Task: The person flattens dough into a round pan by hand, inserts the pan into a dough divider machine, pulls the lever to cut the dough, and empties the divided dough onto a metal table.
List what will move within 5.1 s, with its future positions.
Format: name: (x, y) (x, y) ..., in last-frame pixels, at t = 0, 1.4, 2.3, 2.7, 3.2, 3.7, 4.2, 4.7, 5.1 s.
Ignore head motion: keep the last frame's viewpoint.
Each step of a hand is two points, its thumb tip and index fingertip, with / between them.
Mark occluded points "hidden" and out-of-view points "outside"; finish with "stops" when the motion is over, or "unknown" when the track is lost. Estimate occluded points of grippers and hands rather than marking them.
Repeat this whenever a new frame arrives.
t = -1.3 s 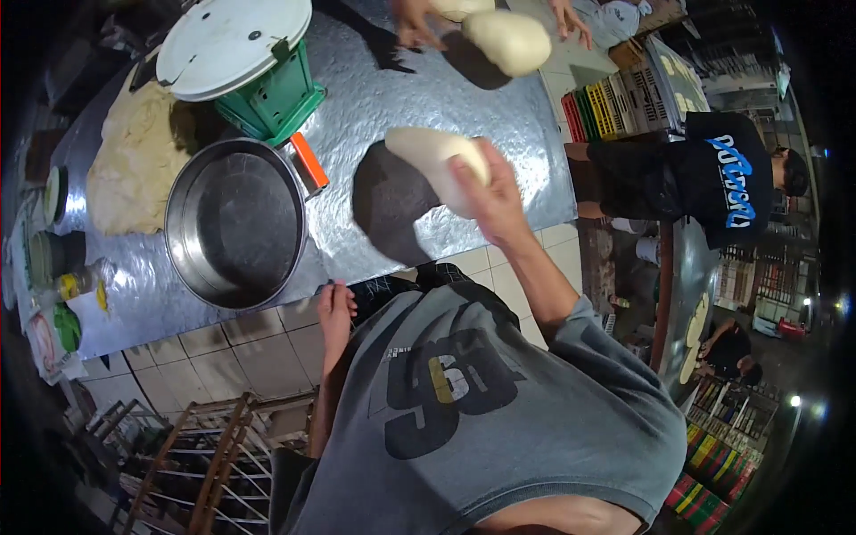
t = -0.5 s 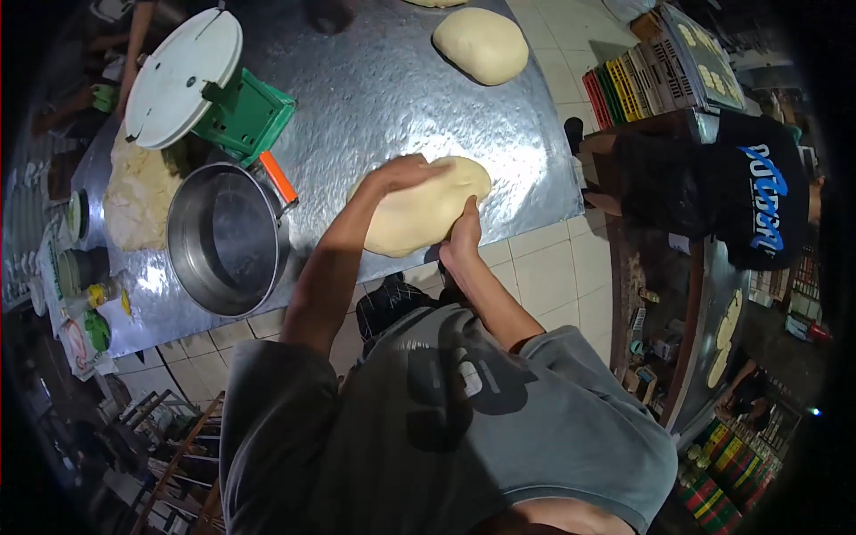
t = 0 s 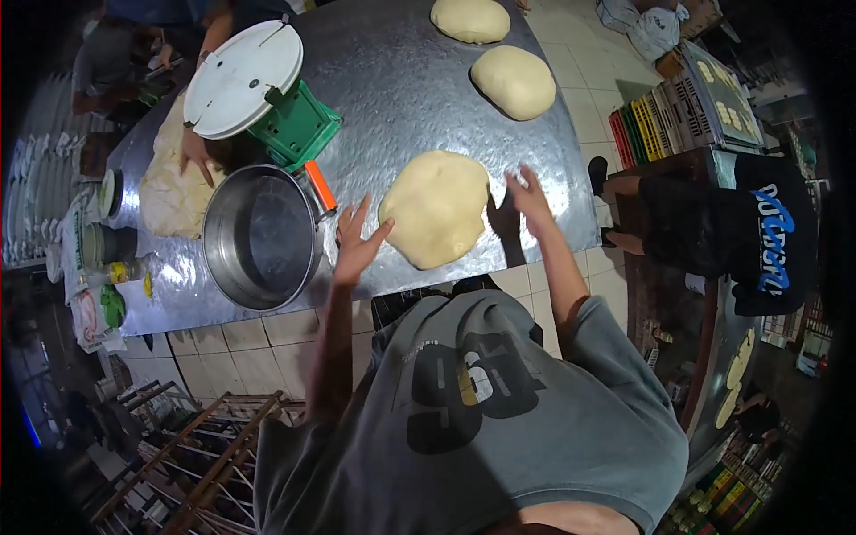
flattened dough portion: (435, 209) (439, 213) (438, 210) (439, 209) (433, 211) (439, 208) (437, 214) (406, 295) (191, 311)
left hand: (385, 222)/(360, 200) (441, 166)/(431, 136) (410, 192)/(388, 159) (439, 244)/(402, 216) (379, 179)/(373, 183) (378, 187)/(376, 186) (419, 179)/(407, 165) (352, 365)/(350, 352) (184, 394)/(170, 355)
right hand: (507, 177)/(522, 170) (420, 188)/(422, 154) (456, 191)/(468, 156) (452, 234)/(477, 202) (478, 171)/(504, 149) (384, 162)/(394, 135) (498, 178)/(511, 154) (478, 274)/(467, 256) (192, 269)/(197, 253)

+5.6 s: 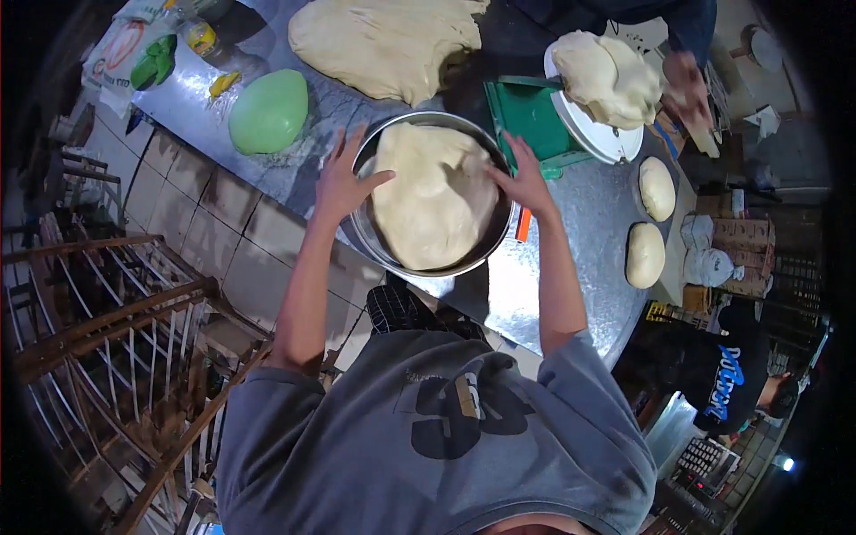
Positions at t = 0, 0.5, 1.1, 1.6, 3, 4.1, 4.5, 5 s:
flattened dough portion: (431, 195) (431, 245) (397, 411) (344, 447) hidden hidden hidden hidden
round metal pan with orange handle: (431, 195) (432, 247) (401, 416) (345, 453) (274, 446) stops
steel dough divider lever: hidden hidden hidden hidden outside (282, 501) (290, 505) (266, 479)
left hand: (384, 173)/(362, 134) (368, 278)/(352, 259) (374, 444)/(377, 435) (336, 465)/(329, 458) (327, 528)/(329, 521) (308, 508)/(296, 496) (304, 474)/(285, 464) (299, 479)/(302, 477)
right hand: (488, 168)/(509, 140) (520, 228)/(519, 228) (443, 356)/(446, 356) (379, 415)/(383, 416) outside (350, 527)/(350, 520) (353, 532)/(354, 526) (329, 485)/(327, 481)

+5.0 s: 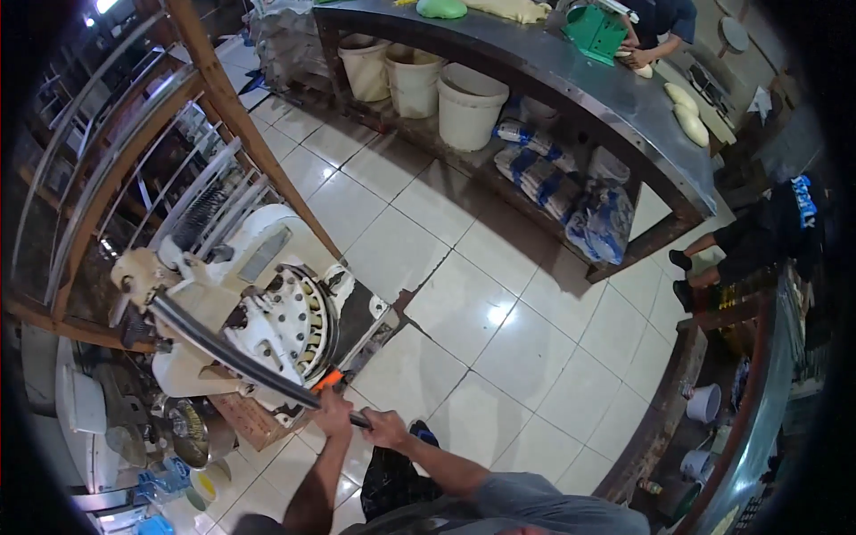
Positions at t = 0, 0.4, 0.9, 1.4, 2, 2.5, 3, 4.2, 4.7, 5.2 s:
flattened dough portion: hidden hidden hidden hidden hidden (343, 386) (593, 499) hidden hidden hidden
round metal pan with orange handle: (302, 334) (302, 334) (302, 334) (302, 334) (301, 348) (355, 387) (643, 516) hidden hidden hidden
steel dough divider lever: (257, 370) (256, 364) (278, 347) hidden (44, 173) (64, 189) hidden hidden hidden hidden
left hand: (316, 390)/(322, 392) (322, 401)/(335, 390) (385, 414)/(368, 417) unknown
right hand: (362, 430)/(362, 419) (363, 443)/(374, 426) (383, 441)/(391, 429) outside (336, 389)/(334, 388) (394, 421)/(402, 424) (592, 527)/(588, 532) (771, 455)/(770, 457) (739, 464)/(740, 467) (755, 469)/(754, 475)

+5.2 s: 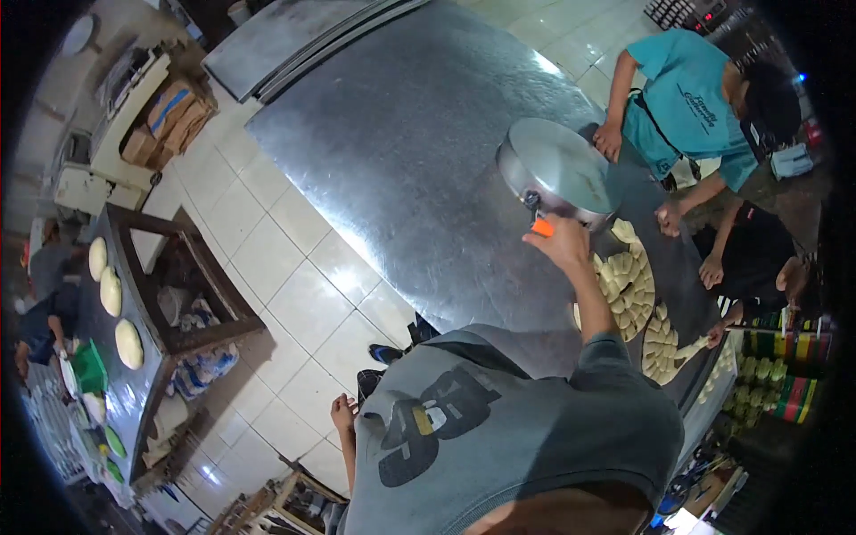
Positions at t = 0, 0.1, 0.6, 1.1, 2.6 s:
round metal pan with orange handle: (558, 174) (553, 171) (546, 176) (549, 169) (160, 342)
left hand: (343, 395)/(345, 396) (344, 404)/(346, 404) (350, 394)/(354, 395) (346, 390)/(351, 394) (147, 397)/(151, 373)
right hand: (527, 239)/(546, 228) (530, 235)/(550, 224) (518, 238)/(535, 230) (523, 226)/(538, 217) (168, 292)/(179, 284)

